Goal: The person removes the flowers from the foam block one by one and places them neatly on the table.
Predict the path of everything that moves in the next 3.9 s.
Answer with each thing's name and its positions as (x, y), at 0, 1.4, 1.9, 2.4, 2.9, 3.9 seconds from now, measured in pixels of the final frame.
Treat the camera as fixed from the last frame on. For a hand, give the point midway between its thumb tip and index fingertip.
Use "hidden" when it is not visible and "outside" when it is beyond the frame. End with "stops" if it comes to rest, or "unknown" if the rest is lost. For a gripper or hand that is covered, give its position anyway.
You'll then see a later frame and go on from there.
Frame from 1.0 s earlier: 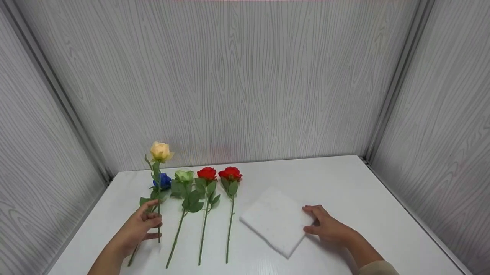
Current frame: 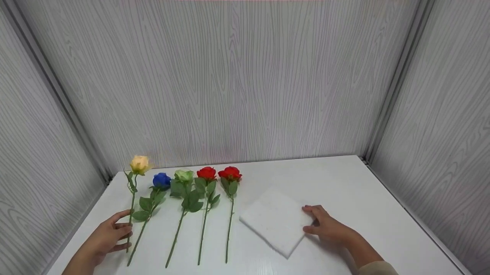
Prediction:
pale yellow rose: (134, 192) (128, 206) (129, 207) (131, 207) (131, 208) (131, 202)
left hand: (130, 214) (112, 231) (111, 233) (112, 235) (113, 234) (135, 204)

